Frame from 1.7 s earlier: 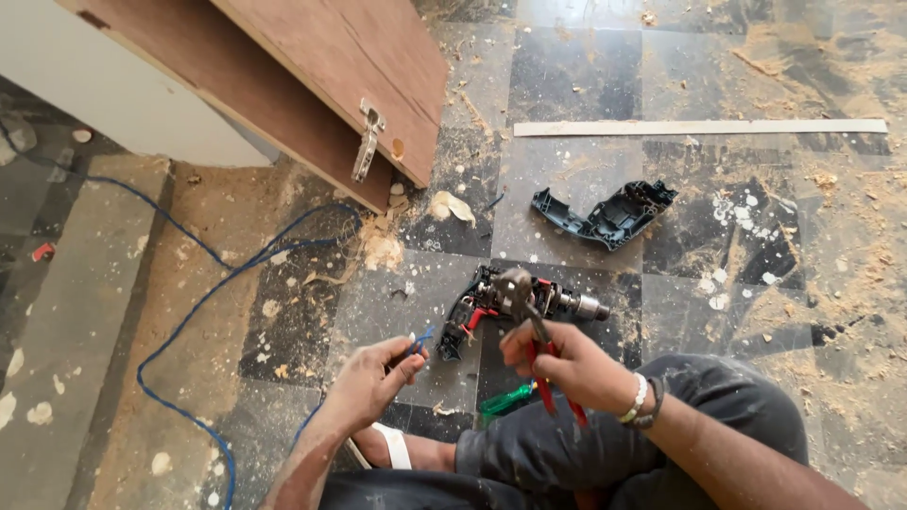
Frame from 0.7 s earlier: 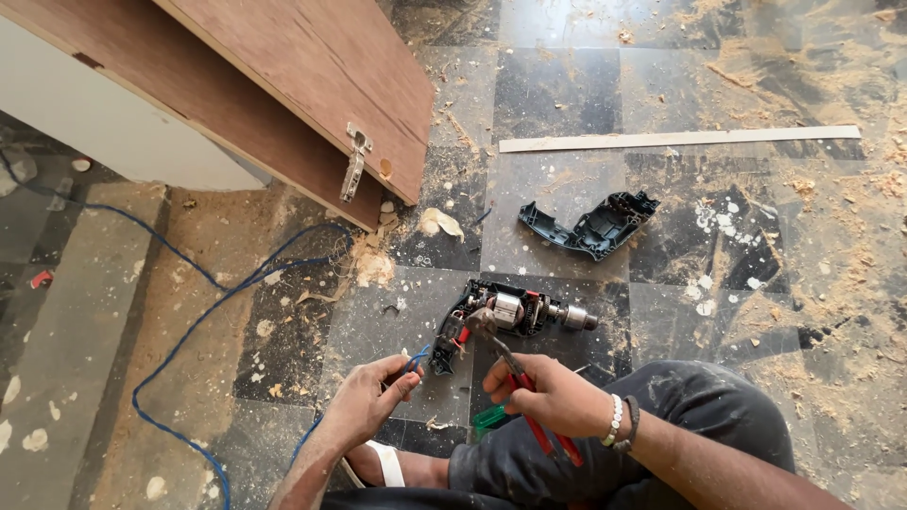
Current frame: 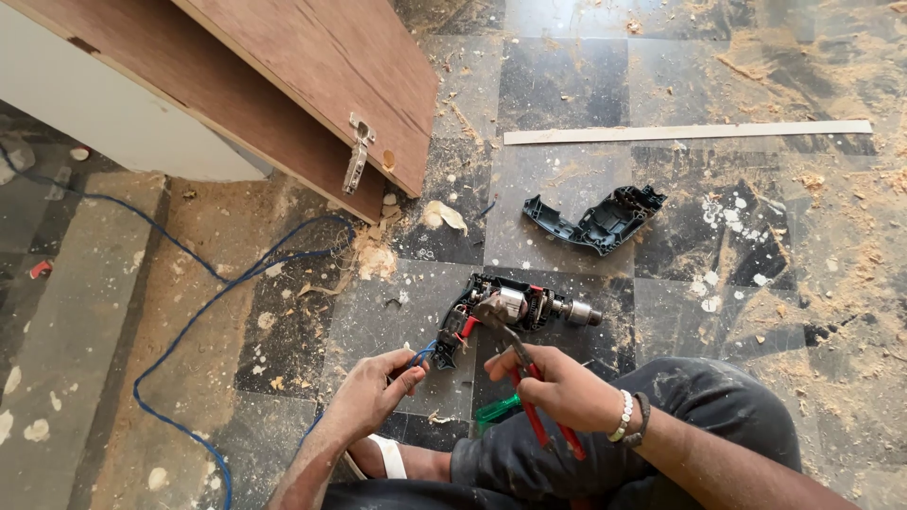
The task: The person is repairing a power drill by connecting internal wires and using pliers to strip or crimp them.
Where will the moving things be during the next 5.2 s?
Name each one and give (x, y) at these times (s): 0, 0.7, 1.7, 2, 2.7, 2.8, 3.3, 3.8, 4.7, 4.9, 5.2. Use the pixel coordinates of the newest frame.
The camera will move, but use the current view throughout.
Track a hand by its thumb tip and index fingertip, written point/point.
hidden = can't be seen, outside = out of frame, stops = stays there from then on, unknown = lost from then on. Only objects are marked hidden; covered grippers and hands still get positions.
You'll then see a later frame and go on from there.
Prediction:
red-handled pincer pliers: (520, 357) (521, 365) (514, 369) (515, 372) (515, 378) (514, 379) (507, 388) (517, 343) (493, 333) (506, 314) (535, 301)
blue electrical wire: (312, 425) (295, 427) (317, 421) (313, 412) (330, 391) (329, 393) (327, 395) (317, 403) (332, 405) (361, 413) (345, 392)
left hand: (423, 369)/(418, 373) (423, 367)/(440, 384) (468, 394)/(468, 417) (462, 399)/(462, 409) (463, 403)/(468, 390) (468, 404)/(468, 393) (471, 410)/(470, 411) (429, 360)/(432, 364) (454, 361)/(456, 367) (463, 352)/(463, 355) (479, 353)/(475, 345)
right hand: (521, 388)/(499, 380) (546, 400)/(514, 391) (485, 390)/(480, 387) (489, 390)/(489, 387) (484, 396)/(486, 404) (486, 397)/(489, 404) (479, 409)/(490, 420) (508, 375)/(493, 363) (473, 362)/(477, 371) (486, 344)/(489, 350) (512, 325)/(511, 330)

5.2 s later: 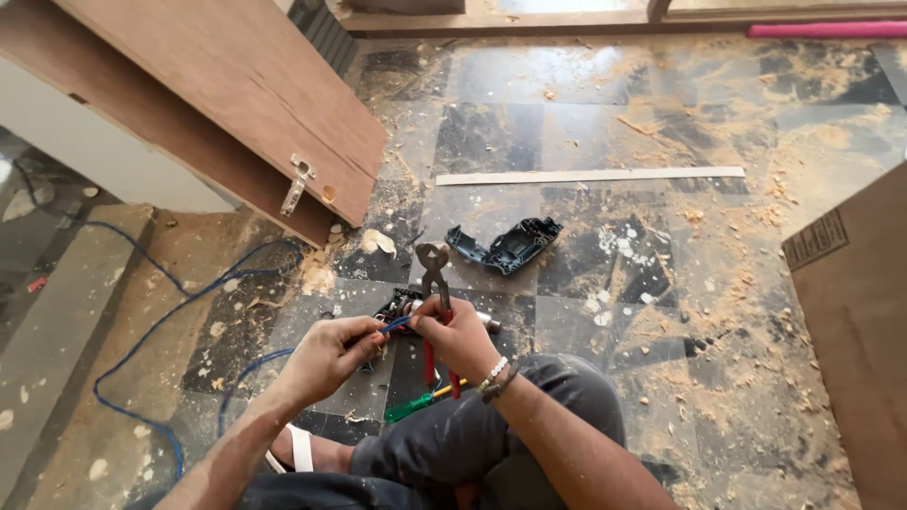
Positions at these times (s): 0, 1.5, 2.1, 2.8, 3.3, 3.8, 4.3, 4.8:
red-handled pincer pliers: (439, 300) (429, 373) (430, 372) (431, 375) (422, 403) (430, 400) (428, 386) (404, 409)
blue electrical wire: (255, 363) (236, 368) (235, 367) (232, 365) (234, 361) (233, 361) (234, 356) (252, 346)
left hand: (380, 339)/(382, 335) (354, 380)/(353, 386) (352, 381)/(350, 387) (348, 382)/(350, 389) (350, 399)/(347, 416) (341, 400)/(341, 420) (351, 368)/(347, 388) (365, 406)/(356, 409)
right hand: (417, 319)/(417, 325) (443, 384)/(423, 366) (440, 385)/(424, 367) (443, 383)/(431, 366) (445, 410)/(408, 383) (444, 417)/(413, 403) (438, 399)/(414, 393) (428, 419)/(399, 391)

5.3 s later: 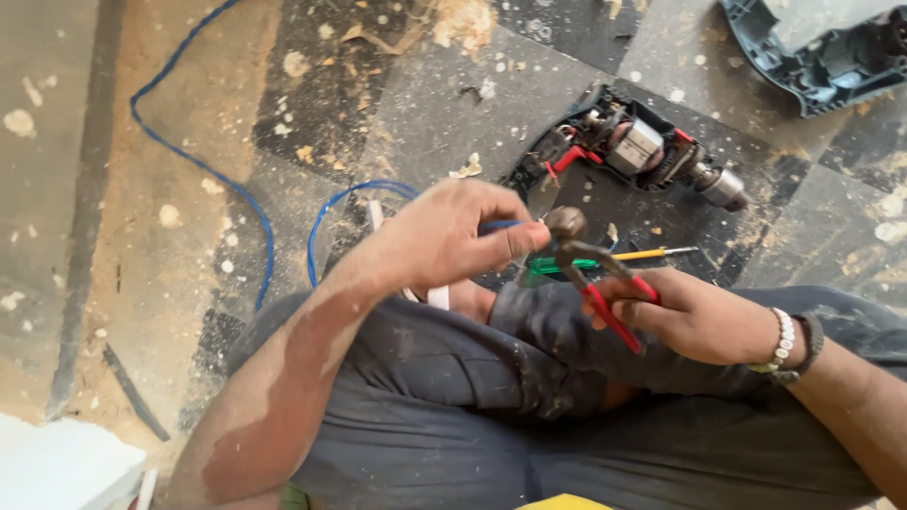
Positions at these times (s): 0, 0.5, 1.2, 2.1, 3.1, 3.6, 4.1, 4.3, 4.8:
red-handled pincer pliers: (595, 269) (592, 271) (599, 275) (618, 254) (605, 287) (606, 274) (610, 261) (612, 265) (607, 278)
blue electrical wire: (351, 188) (322, 181) (333, 182) (351, 210) (339, 167) (338, 178) (356, 209) (355, 201) (333, 144)
left hand: (543, 244)/(507, 250) (521, 239)/(507, 245) (537, 245)/(527, 237) (557, 237)/(537, 276) (545, 267)/(535, 247) (545, 255)/(528, 245) (549, 244)/(532, 258) (553, 254)/(532, 257) (545, 268)/(526, 250)
right hand: (618, 316)/(591, 313) (610, 313)/(585, 308) (616, 326)/(598, 313) (661, 274)/(636, 205) (636, 339)/(585, 306) (634, 322)/(580, 282) (644, 297)/(607, 219) (647, 296)/(623, 235) (644, 322)/(587, 272)

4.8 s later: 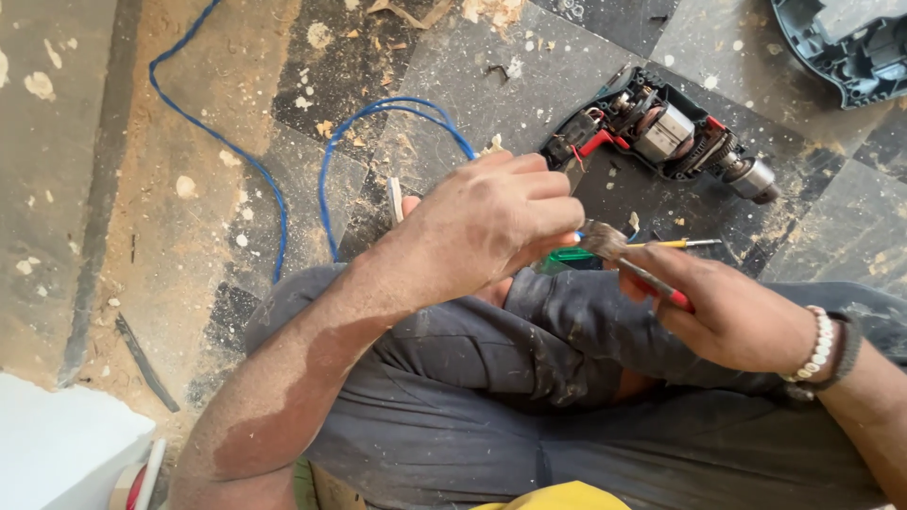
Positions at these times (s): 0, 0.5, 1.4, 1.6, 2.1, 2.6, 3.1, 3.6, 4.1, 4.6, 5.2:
red-handled pincer pliers: (633, 265) (637, 251) (642, 243) (639, 239) (648, 202) (642, 218) (645, 217) (642, 216) (637, 215) (630, 220) (623, 233)
blue electrical wire: (364, 111) (397, 172) (378, 183) (377, 185) (367, 199) (365, 170) (349, 153) (374, 192) stops
left hand: (576, 248)/(557, 229) (584, 233)/(560, 237) (579, 218)/(560, 257) (576, 216)/(561, 253) (577, 174)/(562, 214) (575, 203)/(556, 200) (582, 202)/(563, 192) (577, 185)/(559, 208) (575, 183)/(561, 225) (573, 194)/(557, 221) (565, 205)/(546, 229)
right hand: (669, 312)/(612, 258) (673, 289)/(641, 206) (692, 263)/(663, 200) (690, 257)/(656, 195) (705, 229)/(662, 172) (671, 260)/(626, 209) (671, 266)/(638, 239) (685, 256)/(639, 186) (688, 247)/(639, 178) (689, 244)/(637, 180) (673, 250)/(630, 195)

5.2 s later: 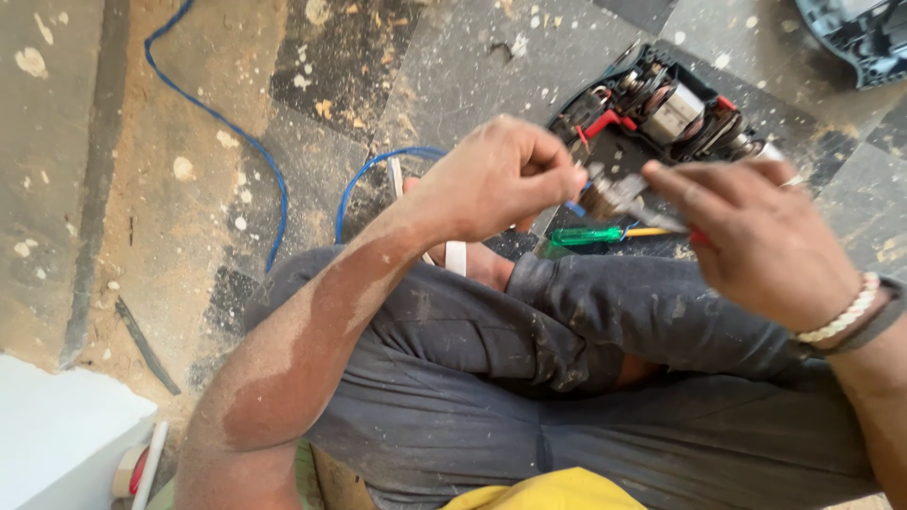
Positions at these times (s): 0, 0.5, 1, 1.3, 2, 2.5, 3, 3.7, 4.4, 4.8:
red-handled pincer pliers: (638, 207) (633, 217) (633, 217) (630, 221) (653, 201) (659, 201) (658, 208) (638, 231) (645, 215) (643, 200)
blue electrical wire: (378, 157) (388, 153) (388, 150) (390, 149) (390, 163) (393, 163) (404, 140) (396, 109) (411, 143) (397, 157)
left hand: (580, 174)/(558, 201) (574, 192)/(561, 210) (581, 186)/(565, 212) (582, 191)/(564, 217) (595, 180)/(582, 224) (596, 186)/(583, 223) (605, 212)/(587, 217) (594, 232)/(578, 216) (599, 208)/(579, 217) (602, 170)/(581, 200)
right hand: (689, 224)/(646, 166) (692, 244)/(649, 171) (669, 259)/(645, 175) (660, 259)/(655, 206) (704, 207)/(678, 136) (717, 207)/(700, 154) (713, 227)/(674, 153) (687, 247)/(649, 185) (679, 222)/(660, 166) (682, 214)/(657, 168)

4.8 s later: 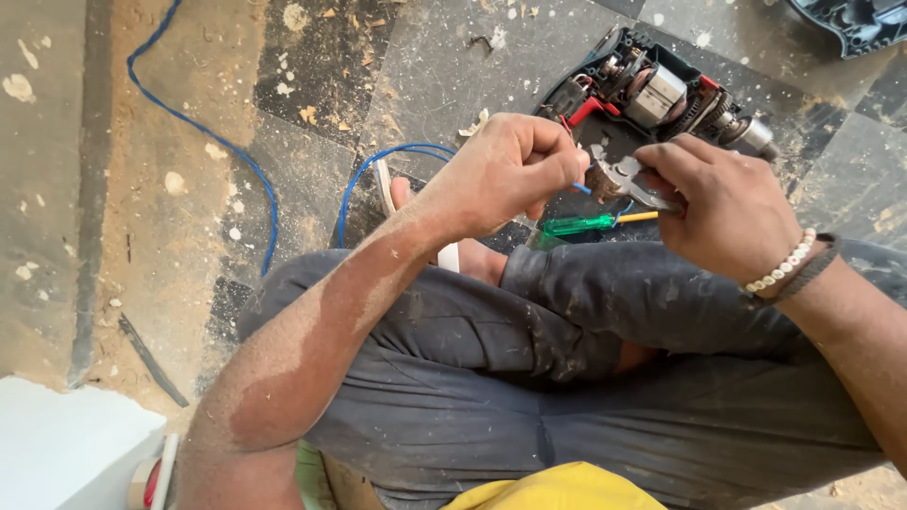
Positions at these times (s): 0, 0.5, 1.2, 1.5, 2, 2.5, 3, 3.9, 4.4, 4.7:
red-handled pincer pliers: (633, 184) (631, 219) (598, 247) (605, 234) (595, 252) (590, 249) (588, 238) (640, 191) (668, 169) (668, 169)
blue electrical wire: (378, 154) (357, 108) (371, 124) (368, 152) (367, 150) (367, 148) (363, 142) (379, 176) (371, 163) (366, 165)
left hand: (585, 157)/(567, 189) (581, 217)/(566, 202) (543, 248)/(533, 244) (548, 230)/(531, 244) (532, 252)/(513, 267) (536, 238)/(521, 253) (539, 225)/(531, 218) (582, 213)/(579, 218) (593, 227)/(580, 241) (592, 247)/(578, 242)
right hand: (673, 197)/(646, 151) (668, 244)/(607, 170) (634, 263)/(601, 220) (643, 256)/(609, 201) (630, 265)/(595, 223) (628, 260)/(585, 219) (643, 258)/(601, 210) (623, 211)/(623, 164) (614, 244)/(610, 228) (619, 263)/(612, 272)

